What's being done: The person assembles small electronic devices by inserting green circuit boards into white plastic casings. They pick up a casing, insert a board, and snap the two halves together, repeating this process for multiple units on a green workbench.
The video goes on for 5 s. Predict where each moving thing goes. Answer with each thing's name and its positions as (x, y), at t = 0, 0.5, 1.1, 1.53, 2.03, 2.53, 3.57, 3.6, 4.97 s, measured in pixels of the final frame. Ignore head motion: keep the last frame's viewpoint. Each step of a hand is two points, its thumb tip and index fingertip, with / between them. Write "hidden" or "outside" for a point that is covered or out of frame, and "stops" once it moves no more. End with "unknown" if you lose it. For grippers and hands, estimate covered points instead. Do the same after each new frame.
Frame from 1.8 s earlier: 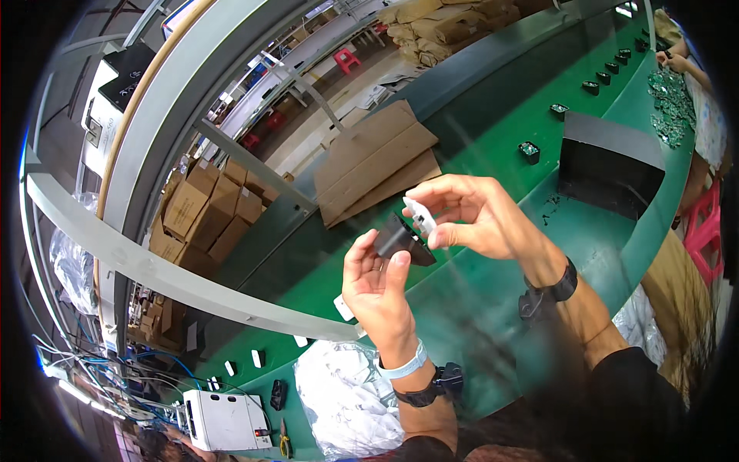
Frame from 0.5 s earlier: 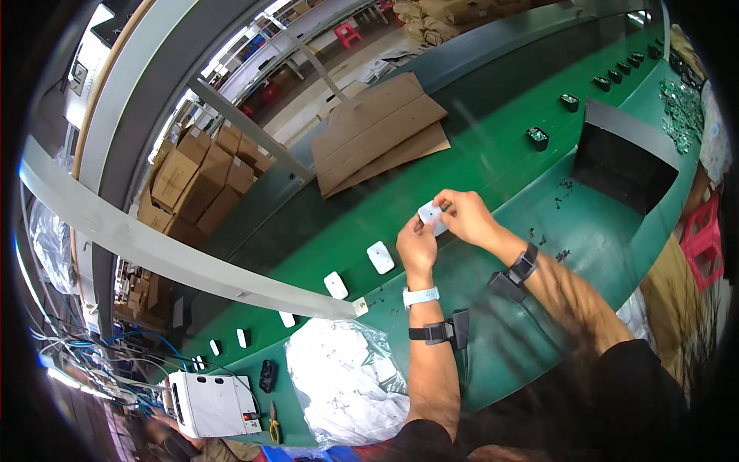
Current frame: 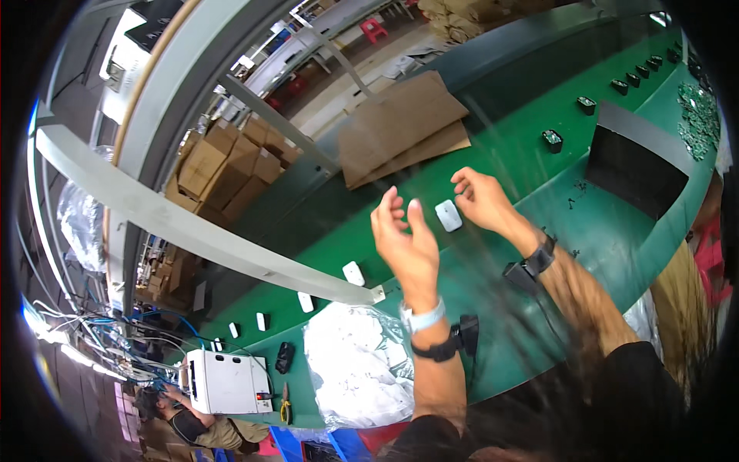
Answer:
white plastic cover: hidden hidden (408, 329) (482, 198) (433, 197) (438, 197) (481, 198) (480, 198) (482, 187)
left hand: (412, 202)/(394, 191) (395, 361)/(388, 338) (408, 333)/(409, 324) (468, 209)/(445, 190) (429, 197)/(417, 177) (436, 195)/(423, 181) (480, 193)/(461, 171) (480, 193)/(461, 171) (490, 199)/(465, 162)
right hand: (459, 198)/(457, 184) (490, 157)/(479, 152) (552, 139)/(541, 131) (555, 181)/(548, 174) (551, 233)/(554, 225) (562, 221)/(559, 220) (495, 176)/(487, 174) (496, 176)/(488, 172) (499, 180)/(504, 169)

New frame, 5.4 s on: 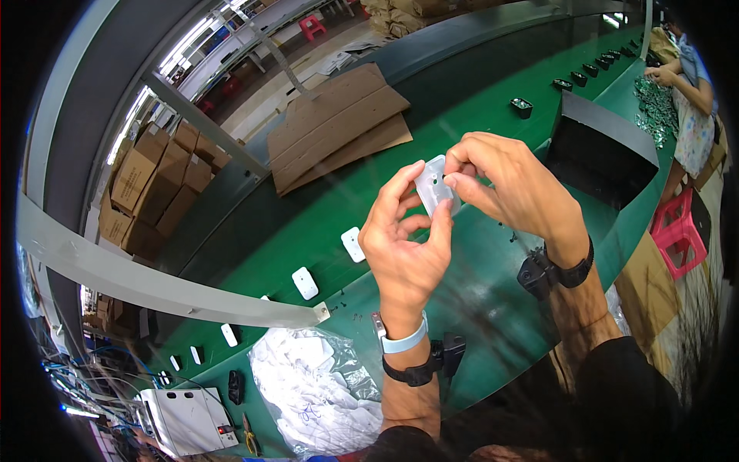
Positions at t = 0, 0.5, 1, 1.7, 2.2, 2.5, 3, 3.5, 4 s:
white plastic cover: (436, 187) (435, 184) (428, 182) (429, 182) (431, 186) (432, 181) (433, 189) (462, 160) (525, 103)
small black button piece: (435, 181) (438, 180) (431, 178) (433, 179) (434, 180) (434, 180) (432, 185) (463, 152) (526, 94)
left hand: (446, 201)/(417, 163) (447, 200)/(420, 162) (446, 196)/(414, 167) (442, 195)/(399, 164) (439, 195)/(399, 165) (435, 189)/(402, 168) (416, 195)/(406, 172) (422, 188)/(406, 174) (449, 170)/(430, 164)
right hand: (453, 182)/(461, 171) (453, 184)/(462, 174) (447, 182)/(451, 171) (437, 179)/(423, 154) (439, 184)/(425, 160) (444, 180)/(437, 155) (448, 206)/(426, 150) (478, 170)/(444, 121) (555, 110)/(518, 62)

